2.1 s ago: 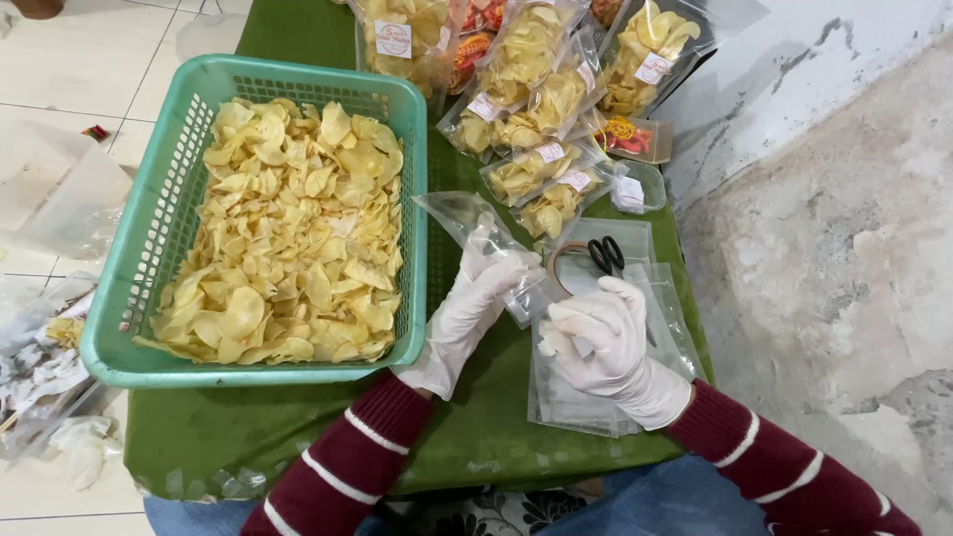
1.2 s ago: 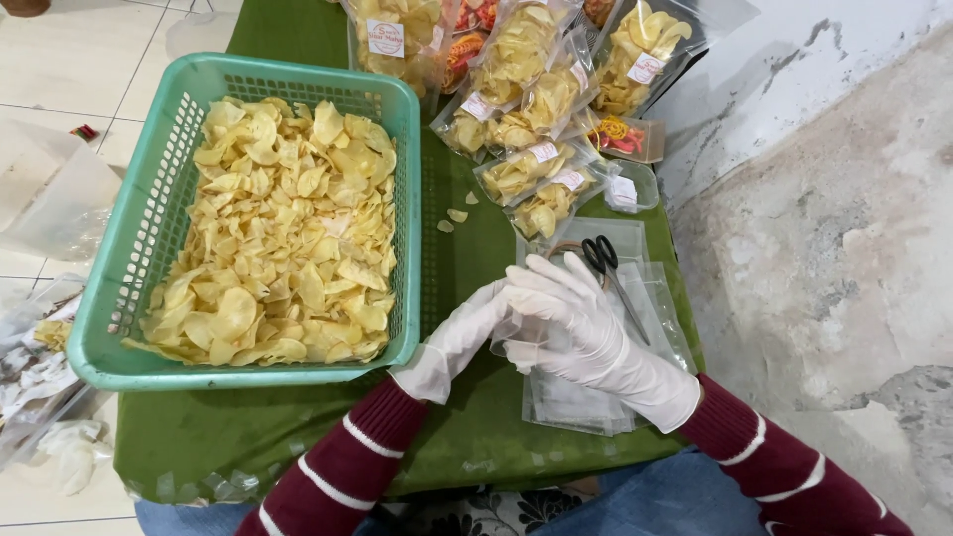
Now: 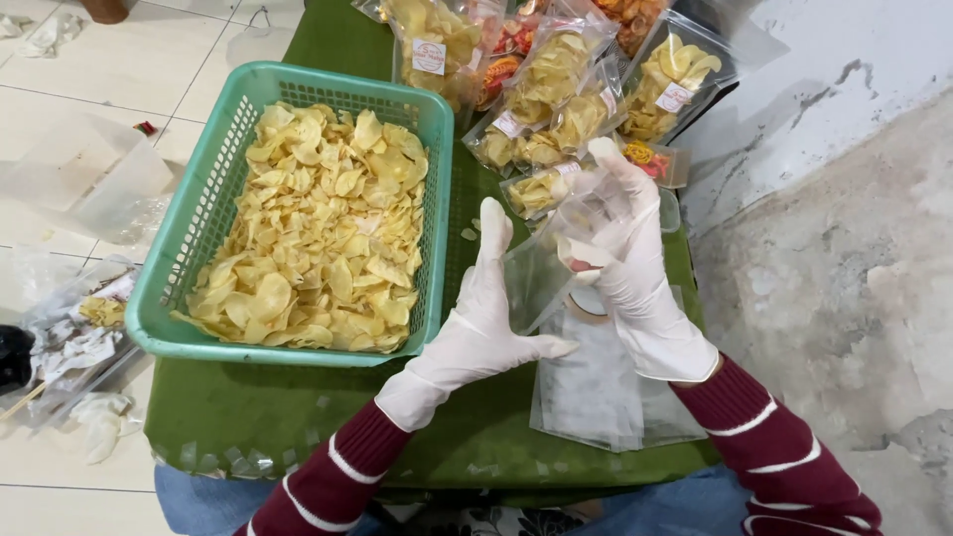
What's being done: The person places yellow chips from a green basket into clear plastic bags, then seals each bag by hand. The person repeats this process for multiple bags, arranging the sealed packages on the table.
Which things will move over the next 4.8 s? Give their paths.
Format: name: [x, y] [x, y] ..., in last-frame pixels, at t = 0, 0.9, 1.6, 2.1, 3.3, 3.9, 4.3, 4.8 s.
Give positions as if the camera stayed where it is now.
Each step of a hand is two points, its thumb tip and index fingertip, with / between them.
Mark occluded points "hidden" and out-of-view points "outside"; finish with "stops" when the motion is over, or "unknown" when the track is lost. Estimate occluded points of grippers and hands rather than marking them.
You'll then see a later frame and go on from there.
handful of yellow chips: hidden hidden hidden [274, 276] [374, 156] [595, 181] [603, 186] [597, 197]
left hand: [568, 347]/[485, 196] [534, 348]/[486, 218] [273, 332]/[315, 241] [272, 294]/[308, 243] [380, 169]/[383, 133] [611, 186]/[597, 147] [600, 190]/[594, 157] [595, 214]/[596, 170]
right hand: [545, 244]/[600, 145] [535, 260]/[592, 172] [518, 257]/[572, 183] [511, 265]/[567, 185] [524, 263]/[567, 190] [529, 251]/[571, 200] [546, 243]/[591, 185] [525, 257]/[556, 208]

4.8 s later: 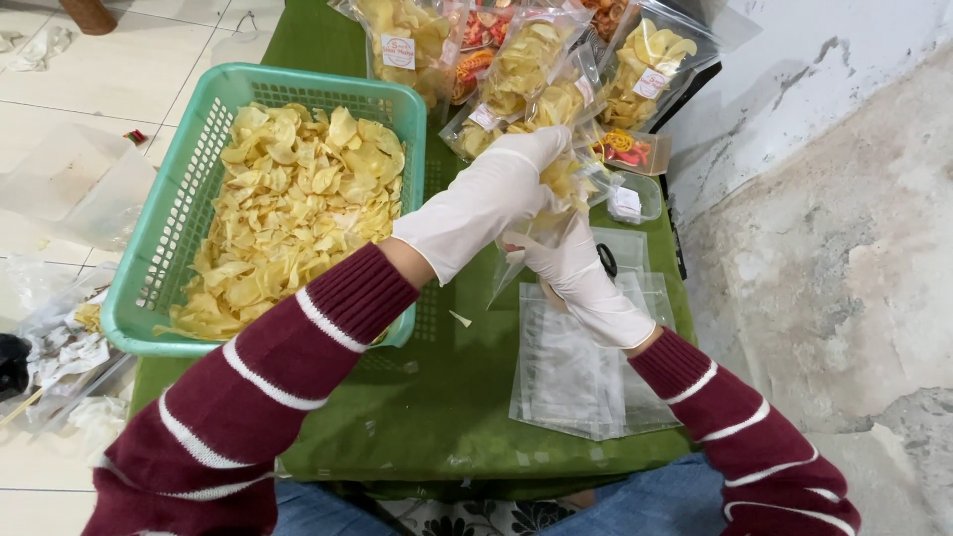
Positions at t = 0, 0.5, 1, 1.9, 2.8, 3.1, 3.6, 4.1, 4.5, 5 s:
clear plastic bag: [536, 243] [532, 245] [526, 253] [538, 244] [524, 248] [515, 252] [520, 252] [517, 250] [510, 240] [496, 242]
handful of yellow chips: [561, 182] [555, 187] [556, 199] [563, 201] [544, 218] [523, 230] [524, 229] [530, 222] [531, 219] [521, 226]
left hand: [559, 199]/[559, 155] [549, 211]/[555, 172] [549, 220]/[550, 183] [590, 170]/[579, 134] [542, 206]/[545, 161] [524, 230]/[519, 188] [534, 223]/[520, 187] [512, 223]/[506, 183] [547, 281]/[471, 163] [533, 238]/[438, 191]
right hand: [491, 245]/[521, 195] [541, 195]/[581, 168] [504, 241]/[554, 203] [551, 198]/[585, 166] [545, 203]/[554, 168] [536, 219]/[525, 208] [533, 213]/[529, 211] [505, 250]/[516, 231] [535, 231]/[543, 223] [516, 233]/[529, 213]

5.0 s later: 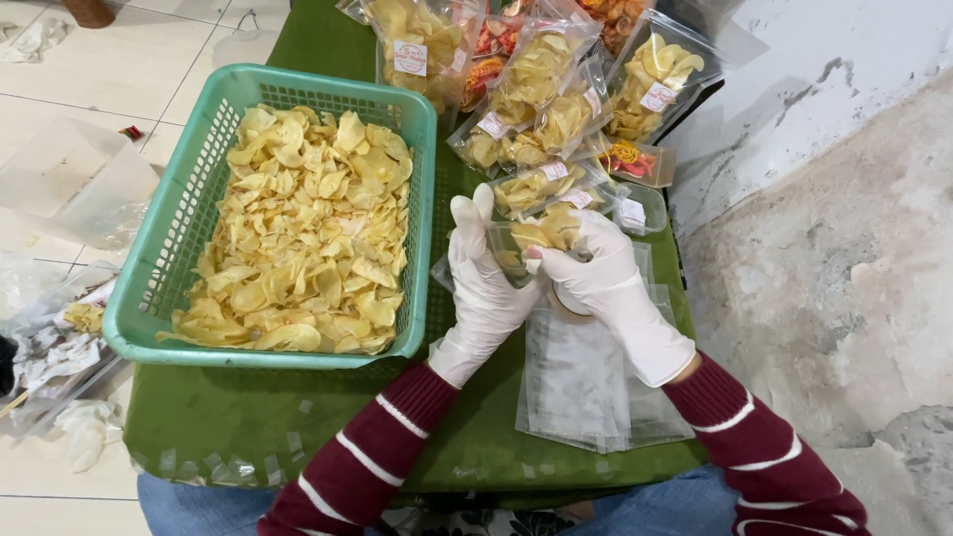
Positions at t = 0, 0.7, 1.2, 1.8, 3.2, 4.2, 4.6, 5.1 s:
clear plastic bag: [511, 253] [513, 258] [511, 261] [471, 269] [511, 244] [504, 251] [521, 255] [525, 256]
handful of yellow chips: [536, 238] [524, 247] [517, 256] hidden [508, 254] [495, 267] [512, 271] [516, 271]
left hand: [547, 250]/[456, 202] [542, 258]/[474, 200] [557, 260]/[484, 201] [550, 298]/[531, 219] [558, 287]/[468, 197] [545, 270]/[445, 201] [562, 277]/[475, 196] [549, 284]/[470, 195]
right hand: [531, 245]/[544, 225] [524, 259]/[536, 237] [534, 256]/[534, 237] [521, 280]/[526, 278] [535, 233]/[535, 245] [520, 259]/[525, 182] [501, 303]/[512, 197] [506, 290]/[527, 208]

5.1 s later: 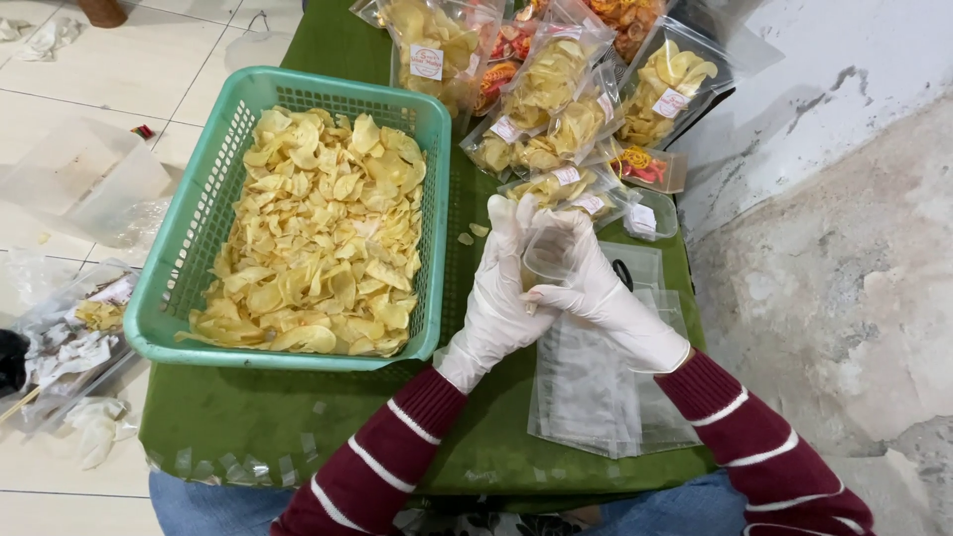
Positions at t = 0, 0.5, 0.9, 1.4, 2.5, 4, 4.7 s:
clear plastic bag: [542, 262] [543, 260] [534, 264] [525, 248] [537, 254] [523, 268] [524, 271]
handful of yellow chips: [533, 277] [537, 273] [530, 277] [522, 267] [528, 270] [511, 281] [513, 281]
handful of yellow chips: hidden hidden hidden hidden hidden [336, 262] [376, 204]
left hand: [566, 291]/[489, 201] [566, 284]/[511, 198] [575, 292]/[492, 197] [575, 262]/[472, 187] [569, 264]/[545, 208] [344, 273]/[352, 252] [382, 201]/[391, 179]
right hand: [522, 296]/[543, 215] [519, 295]/[537, 204] [549, 314]/[563, 184] [540, 267]/[573, 196] [534, 258]/[546, 255] [534, 260]/[543, 264] [526, 276]/[538, 267]

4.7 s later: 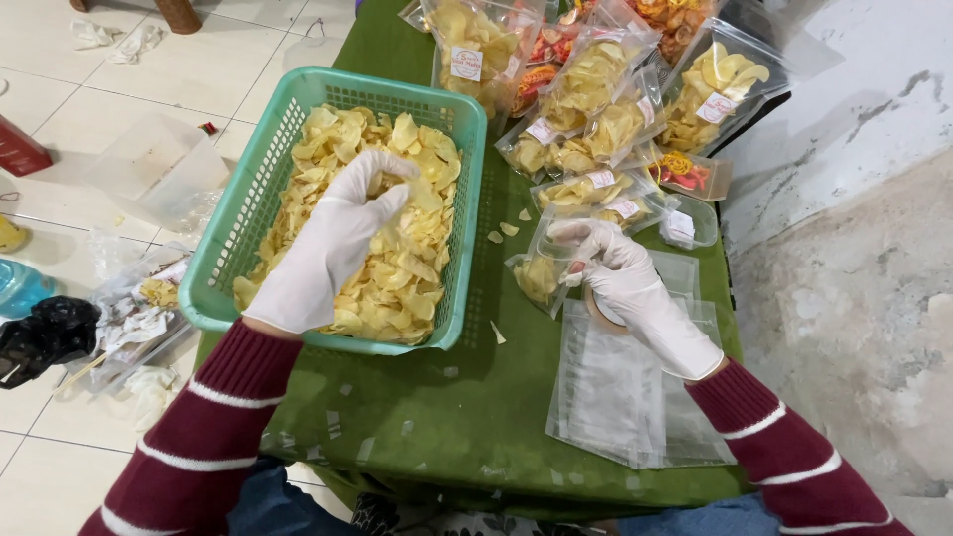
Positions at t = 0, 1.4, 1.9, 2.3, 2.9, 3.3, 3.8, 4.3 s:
clear plastic bag: [548, 268] [560, 266] [558, 264] [561, 269] [560, 272] [565, 265] [592, 267] [622, 243]
handful of yellow chips: [536, 277] [545, 275] [544, 274] [547, 279] [547, 282] [552, 283] [571, 289] [610, 268]
handful of yellow chips: [405, 194] [596, 187] [584, 215] [606, 208] [602, 239] [573, 241] [605, 258] [636, 235]
left hand: [412, 191]/[421, 170] [609, 193]/[624, 174] [601, 188]/[596, 172] [637, 176]/[648, 174] [624, 207]/[657, 183] [610, 191]/[618, 186] [546, 223]/[563, 205] [542, 263]/[549, 249]
right hand: [550, 273]/[562, 265] [561, 259]/[572, 242] [562, 263]/[576, 253] [562, 264]/[575, 255] [561, 267]/[572, 260] [574, 269]/[588, 256] [618, 282]/[619, 259] [650, 236]/[655, 217]

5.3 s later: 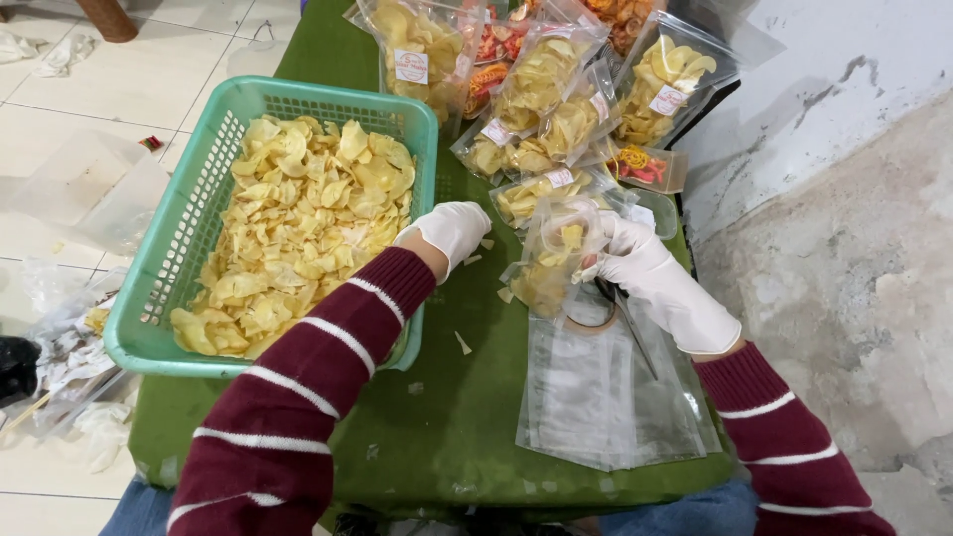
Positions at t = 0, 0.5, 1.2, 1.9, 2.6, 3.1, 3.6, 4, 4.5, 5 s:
clear plastic bag: [548, 264] [544, 264] [543, 270] [572, 236] [569, 234] [569, 237] [562, 245] [556, 252] [536, 259] [540, 259]
handful of yellow chips: [536, 287] [532, 290] [531, 291] [561, 263] [560, 261] [558, 265] [550, 275] [545, 278] [519, 284] [523, 284]
handful of yellow chips: [558, 250] [553, 252] [551, 258] [584, 224] [581, 222] [578, 225] [569, 233] [562, 238] [542, 246] [544, 247]
left hand: [469, 239]/[483, 232] [517, 184]/[522, 166] [562, 248]/[564, 228] [522, 205]/[518, 189] [484, 243]/[490, 240] [494, 256]/[490, 237] [493, 262]/[499, 247] [504, 220]/[509, 207] [571, 205]/[575, 190] [568, 153]/[584, 134]
right hand: [558, 270]/[575, 263] [560, 267]/[574, 261] [560, 271]/[577, 264] [600, 226]/[614, 211] [595, 218]/[605, 207] [582, 220]/[590, 199] [571, 243]/[581, 228] [565, 248]/[577, 239] [553, 256]/[568, 249] [557, 256]/[569, 250]

